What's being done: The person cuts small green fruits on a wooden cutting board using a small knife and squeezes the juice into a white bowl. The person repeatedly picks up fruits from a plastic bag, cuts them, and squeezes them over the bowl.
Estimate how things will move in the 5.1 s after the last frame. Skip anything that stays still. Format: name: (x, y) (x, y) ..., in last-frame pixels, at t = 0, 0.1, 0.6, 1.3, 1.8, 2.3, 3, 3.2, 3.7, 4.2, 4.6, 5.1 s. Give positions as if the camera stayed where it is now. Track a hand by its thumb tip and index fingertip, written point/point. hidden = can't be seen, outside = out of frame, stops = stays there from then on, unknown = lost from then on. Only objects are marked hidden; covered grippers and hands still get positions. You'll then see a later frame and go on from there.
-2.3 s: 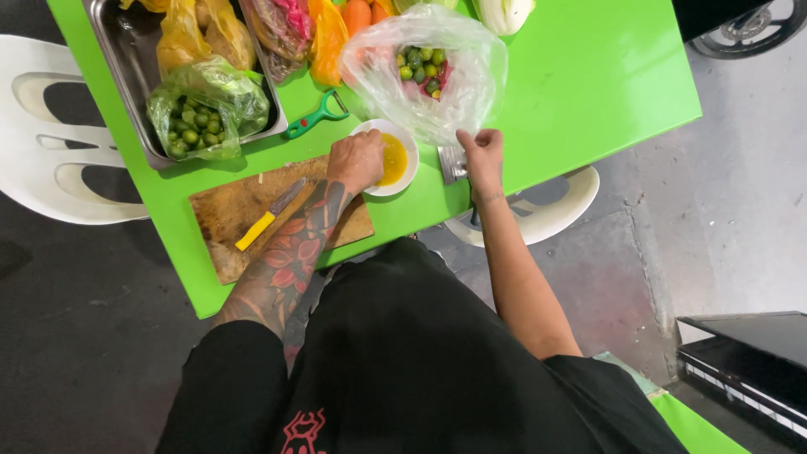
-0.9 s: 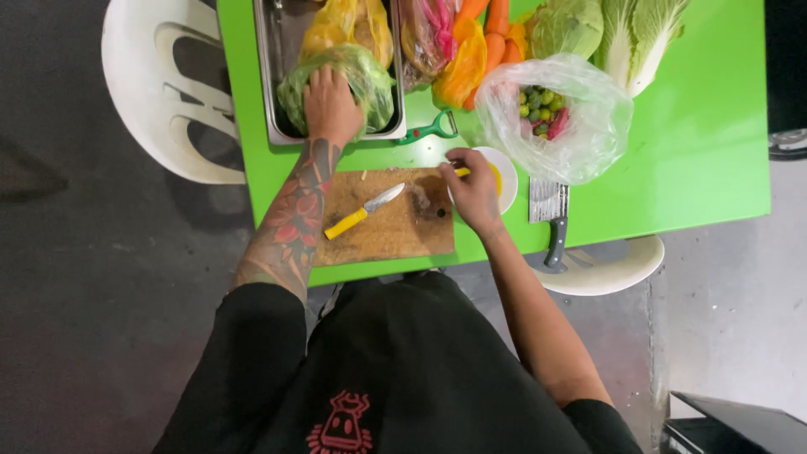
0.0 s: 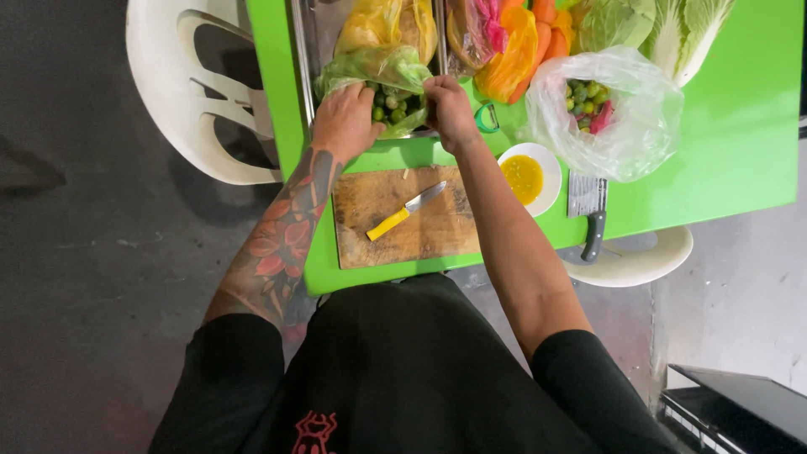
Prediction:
small yellow-handled knife: (407, 211) (407, 211) (407, 211) (407, 211) (407, 211) (408, 198) (605, 200) (598, 199) (585, 192) (512, 195) (409, 213) (409, 212)
small green citrus fruit: hidden hidden hidden hidden (472, 119) (593, 164) (600, 181) (596, 180) (575, 180) (582, 175) (530, 196) (527, 184)
small green citrus fruit: hidden hidden hidden hidden (457, 133) (587, 189) (596, 212) (592, 213) (569, 214) (572, 206) (532, 220) (536, 229)
left hand: (387, 127)/(370, 96) (387, 129)/(374, 110) (417, 106)/(399, 90) (416, 90)/(419, 92) (443, 137)/(438, 112) (412, 207)/(403, 196) (612, 216)/(597, 198) (606, 213)/(588, 199) (588, 204)/(569, 195) (522, 211)/(511, 197) (459, 210)/(447, 194) (534, 195)/(529, 184)
right hand: (426, 89)/(427, 88) (421, 92)/(425, 90) (424, 92)/(430, 81) (430, 86)/(442, 77) (483, 101)/(459, 104) (600, 179)/(595, 144) (605, 195)/(600, 175) (599, 192)/(599, 173) (575, 191)/(577, 174) (578, 183)/(583, 168) (539, 197)/(533, 191) (546, 195)/(531, 194)

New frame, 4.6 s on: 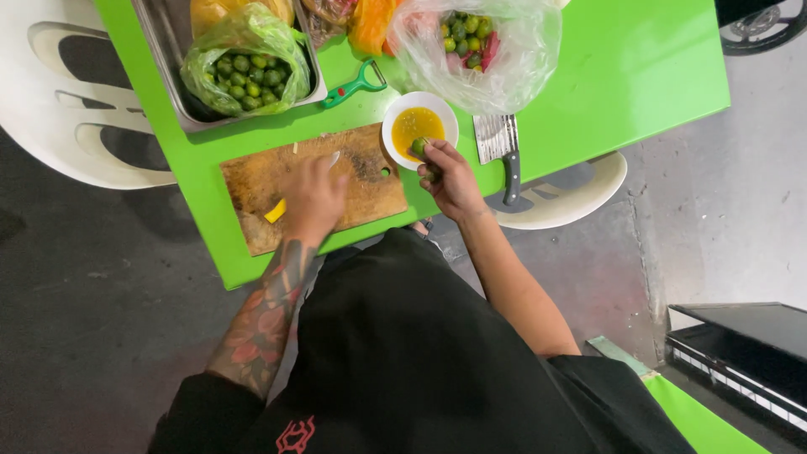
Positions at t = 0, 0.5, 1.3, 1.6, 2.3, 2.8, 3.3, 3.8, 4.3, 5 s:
small yellow-handled knife: (303, 188) (303, 187) (303, 187) (303, 187) (303, 187) (303, 187) (309, 179) (316, 171) (429, 107) (436, 140)
small green citrus fruit: (420, 148) (420, 137) (420, 122) (416, 118) (408, 109) hidden hidden hidden hidden hidden
small green citrus fruit: (427, 173) (441, 182) hidden hidden (460, 178) (458, 172) (468, 132) (452, 119) stops
left hand: (347, 174)/(334, 161) (427, 147)/(422, 137) (425, 125)/(405, 130) (412, 123)/(406, 123) (411, 115)/(404, 106) (417, 136)/(400, 139) (347, 158)/(332, 149) (316, 185)/(310, 171) (449, 126)/(432, 115) (441, 149)/(424, 144)
right hand: (427, 146)/(424, 142) (440, 144)/(430, 147) (453, 151)/(449, 154) (455, 150)/(450, 153) (458, 153)/(457, 155) (456, 171)/(457, 155) (478, 135)/(472, 121) (460, 132)/(454, 104) (447, 138)/(450, 113) (447, 135)/(454, 115)

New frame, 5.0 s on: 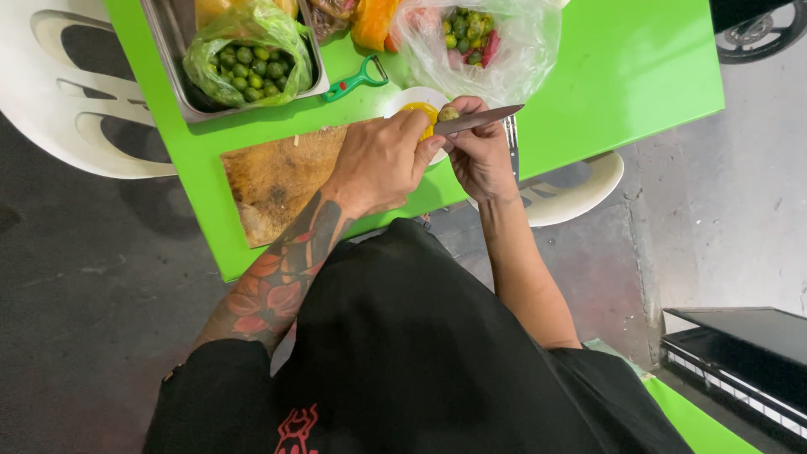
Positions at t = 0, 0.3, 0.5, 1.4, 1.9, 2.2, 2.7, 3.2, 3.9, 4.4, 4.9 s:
small yellow-handled knife: (436, 129) (425, 128) (402, 131) (309, 180) stops
small green citrus fruit: (448, 116) (447, 111) (441, 111) (412, 145) hidden hidden hidden hidden hidden hidden hidden
left hand: (440, 137)/(424, 133) (424, 138)/(409, 136) (408, 142)/(389, 140) (370, 162)/(362, 148) (433, 144)/(431, 130) (419, 139)/(416, 134) (426, 141)/(417, 142) (421, 131)/(414, 132) (422, 136)/(417, 129) (423, 130)/(415, 137) (457, 53)/(451, 29)
right hand: (446, 128)/(453, 108) (445, 125)/(452, 104) (442, 127)/(449, 106) (416, 144)/(418, 137) (436, 137)/(428, 140) (444, 134)/(451, 128) (447, 137)/(453, 133) stops

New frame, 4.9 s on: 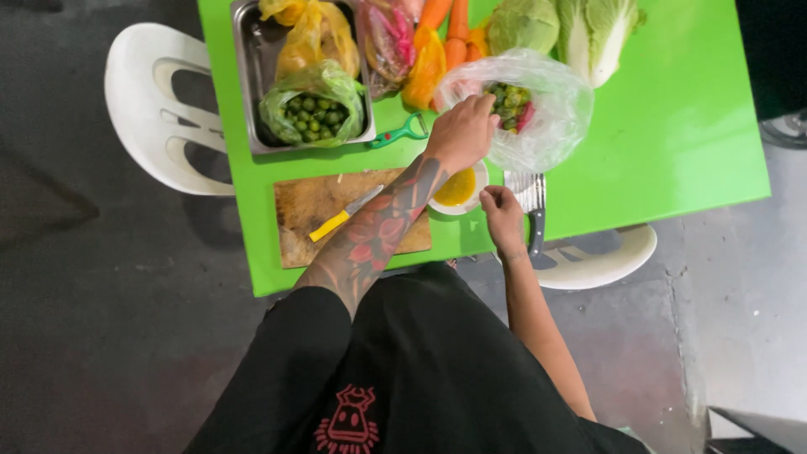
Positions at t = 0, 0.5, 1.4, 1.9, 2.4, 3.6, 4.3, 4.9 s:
small yellow-handled knife: (347, 213) (347, 213) (347, 213) (347, 213) (332, 186) (445, 166) (413, 172) (343, 213)
small green citrus fruit: hidden hidden (389, 162) (411, 165) (430, 146) (465, 150) (461, 154) (438, 192)
left hand: (495, 119)/(492, 98) (333, 124)/(328, 119) (390, 172)/(387, 154) (334, 231)/(336, 219) (330, 196)/(332, 195) (448, 177)/(434, 169) (420, 182)/(402, 181) (438, 202)/(437, 182)
right hand: (483, 191)/(487, 189) (460, 180)/(464, 176) (385, 164)/(383, 153) (414, 165)/(407, 155) (435, 155)/(436, 138) (466, 162)/(473, 148) (453, 159)/(466, 149) (444, 193)/(442, 186)

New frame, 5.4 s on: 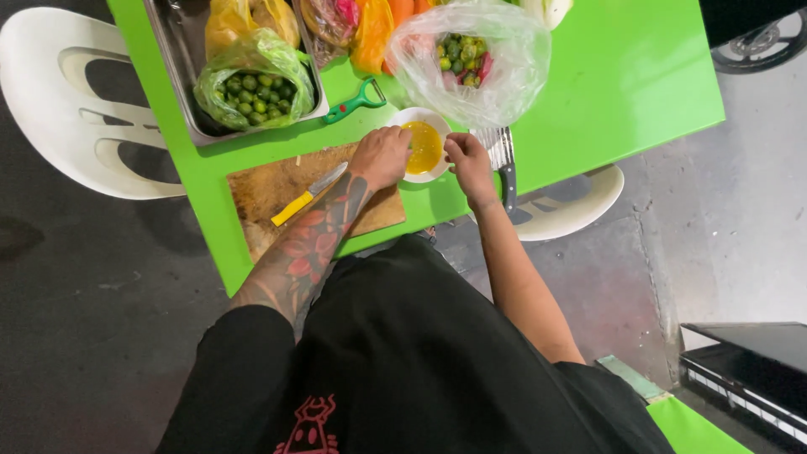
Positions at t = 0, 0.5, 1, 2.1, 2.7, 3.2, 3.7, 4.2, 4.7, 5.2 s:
small yellow-handled knife: (310, 194) (310, 194) (310, 194) (310, 194) (310, 194) (308, 194) (316, 120) (341, 117) (302, 107) (342, 130)
small green citrus fruit: hidden hidden hidden hidden (312, 106) (368, 117) (369, 119) (392, 110) stops
left hand: (411, 151)/(406, 140) (421, 150)/(418, 144) (421, 144)/(412, 149) (280, 105)/(281, 100) (320, 115)/(311, 94) (312, 209)/(302, 189) (344, 136)/(328, 128) (348, 125)/(338, 123) (314, 127)/(303, 113) (345, 143)/(343, 134)
right hand: (445, 141)/(447, 137) (442, 150)/(445, 145) (444, 153)/(444, 151) (439, 144)/(439, 141) (372, 133)/(370, 125) (379, 126)/(369, 104) (378, 125)/(372, 110) (399, 121)/(394, 98) (406, 122)/(402, 94) (400, 120)/(402, 95)

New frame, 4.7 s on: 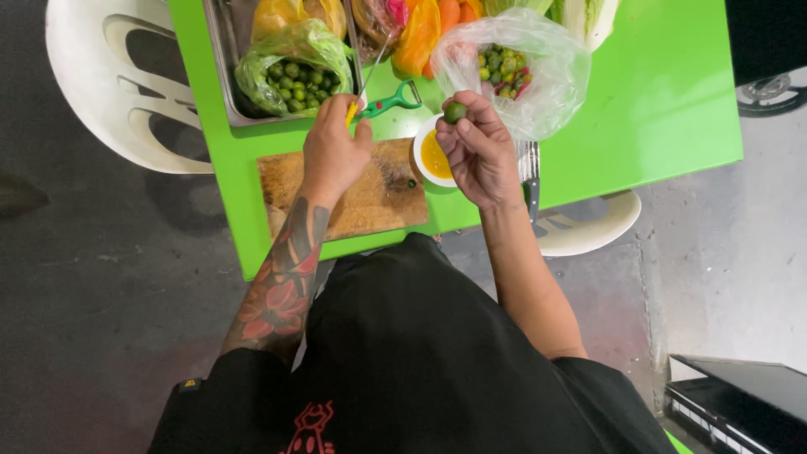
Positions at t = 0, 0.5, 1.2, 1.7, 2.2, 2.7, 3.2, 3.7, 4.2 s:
small yellow-handled knife: (358, 100) (406, 126) (404, 135) (382, 142) (324, 182) stops
small green citrus fruit: (454, 112) (450, 111) (444, 112) (428, 122) (426, 173) hidden hidden hidden hidden
left hand: (367, 120)/(358, 105) (409, 139)/(404, 130) (409, 146)/(391, 141) (389, 154)/(377, 150) (405, 185)/(404, 161) (450, 163)/(447, 150) (451, 153)/(447, 151) (455, 154)/(451, 145) (455, 145)/(442, 145)
right hand: (460, 126)/(460, 98) (455, 123)/(460, 99) (449, 127)/(453, 109) (424, 130)/(434, 116) (429, 174)/(430, 167) (474, 148)/(476, 145) (456, 158)/(461, 154) (456, 158)/(460, 156) (472, 157)/(474, 156)

